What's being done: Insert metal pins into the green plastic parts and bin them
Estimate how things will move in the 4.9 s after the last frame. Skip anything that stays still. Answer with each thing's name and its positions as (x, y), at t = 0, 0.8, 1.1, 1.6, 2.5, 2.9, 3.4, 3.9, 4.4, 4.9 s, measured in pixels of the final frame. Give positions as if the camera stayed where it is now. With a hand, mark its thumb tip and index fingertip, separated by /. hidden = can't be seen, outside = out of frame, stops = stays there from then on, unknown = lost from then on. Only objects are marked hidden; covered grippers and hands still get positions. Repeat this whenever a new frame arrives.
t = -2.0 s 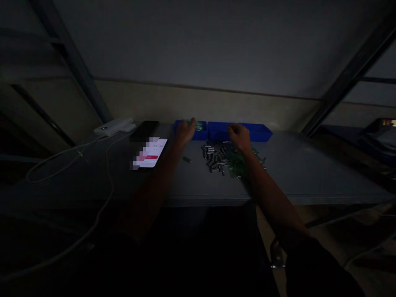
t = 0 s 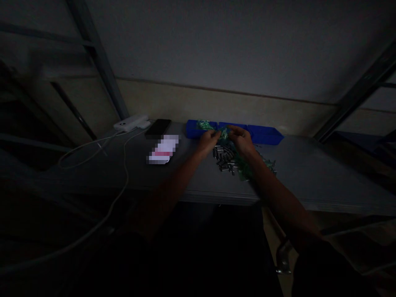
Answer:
left hand: (220, 132)/(221, 136) (225, 133)/(225, 132) (224, 134)/(224, 130) (221, 133)/(222, 126) (224, 135)/(224, 128) (221, 138)/(222, 128) (222, 139)/(223, 130) (224, 134)/(222, 133) (214, 133)/(221, 131) (215, 125)/(216, 127)
right hand: (227, 133)/(226, 128) (226, 128)/(225, 134) (224, 130)/(224, 136) (226, 129)/(230, 137) (225, 129)/(230, 138) (224, 132)/(226, 139) (224, 135)/(226, 140) (225, 129)/(227, 132) (228, 126)/(230, 127) (228, 129)/(232, 131)

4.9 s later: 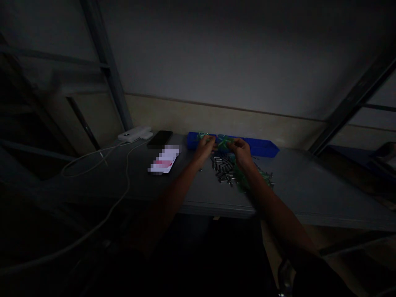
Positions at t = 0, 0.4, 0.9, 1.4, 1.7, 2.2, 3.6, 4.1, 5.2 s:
translucent green plastic piece: (224, 142) (221, 145) (219, 142) (222, 146) (223, 140) (221, 143) (216, 142) (221, 140) (217, 143)
left hand: (215, 138)/(216, 140) (215, 137)/(217, 145) (213, 146)/(214, 139) (214, 148)/(219, 146) (215, 145)/(219, 145) (214, 138)/(216, 143) (210, 133)/(215, 145) (216, 143)/(219, 139) (217, 141)/(218, 140)
right hand: (227, 142)/(231, 143) (224, 147)/(224, 145) (227, 146)/(225, 146) (225, 140)/(227, 150) (228, 139)/(229, 144) (226, 145)/(224, 141) (225, 147)/(219, 145) (230, 137)/(225, 146) (226, 143)/(223, 146)

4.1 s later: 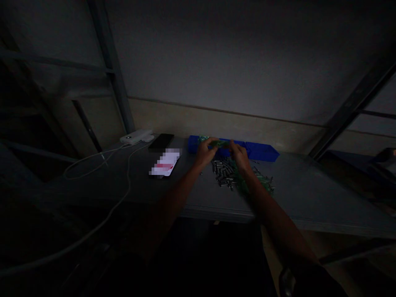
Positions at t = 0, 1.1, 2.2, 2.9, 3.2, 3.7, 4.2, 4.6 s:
left hand: (217, 146)/(220, 143) (218, 145)/(219, 144) (215, 143)/(217, 146) (218, 151)/(222, 148) (212, 137)/(217, 148) (218, 148)/(222, 144) (215, 153)/(226, 148) (217, 149)/(222, 148)
right hand: (230, 141)/(225, 150) (227, 147)/(224, 150) (226, 152)/(219, 148) (229, 143)/(231, 151) (225, 151)/(220, 148) (227, 142)/(224, 154) (226, 145)/(229, 153) (232, 143)/(232, 148)

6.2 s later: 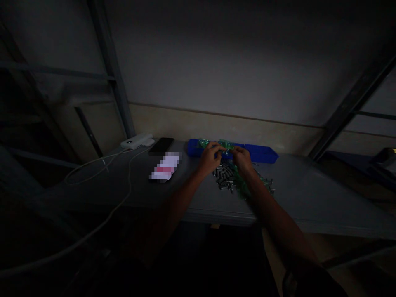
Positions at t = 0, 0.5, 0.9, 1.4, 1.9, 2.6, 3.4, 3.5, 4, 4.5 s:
translucent green plastic piece: (226, 146) (223, 150) (220, 151) (224, 152) (217, 151) (219, 152) (224, 149) (223, 149) (218, 148) (217, 149)
left hand: (219, 153)/(226, 151) (213, 144)/(221, 153) (218, 147)/(219, 147) (216, 148)/(220, 147) (209, 147)/(214, 148) (212, 144)/(215, 153) (216, 153)/(222, 149) (214, 155)/(222, 151) (211, 142)/(219, 155) (219, 150)/(222, 149)
right hand: (230, 150)/(231, 151) (234, 150)/(230, 152) (231, 150)/(228, 153) (229, 144)/(224, 156) (224, 153)/(225, 154) (229, 154)/(226, 153) (230, 145)/(231, 156) (230, 147)/(233, 157) (225, 152)/(220, 152) (225, 150)/(221, 156)

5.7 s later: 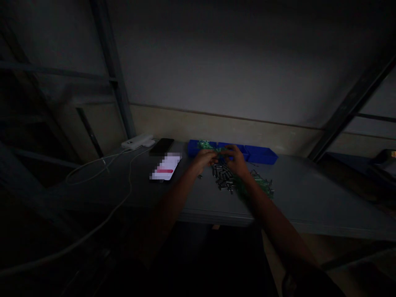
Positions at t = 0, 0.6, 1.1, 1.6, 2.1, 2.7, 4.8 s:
translucent green plastic piece: (220, 153) (202, 117) (202, 141) hidden hidden hidden hidden
translucent green plastic piece: hidden hidden hidden hidden (233, 167) (226, 141) (220, 147)
left hand: (217, 154)/(217, 154) (195, 122)/(196, 122) (206, 146)/(207, 146) (220, 156)/(218, 150) (228, 165)/(231, 162) (219, 148)/(221, 150) (210, 152)/(217, 147)
right hand: (225, 157)/(218, 154) (221, 155)/(221, 151) (227, 150)/(226, 149) (244, 159)/(242, 157) (235, 169)/(237, 159) (232, 141)/(227, 138) (224, 146)/(226, 142)

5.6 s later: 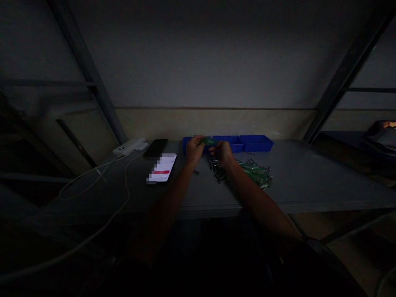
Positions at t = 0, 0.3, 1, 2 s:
left hand: (204, 144)/(205, 139) (200, 144)/(204, 141) (201, 137)/(206, 149) (200, 144)/(203, 140)

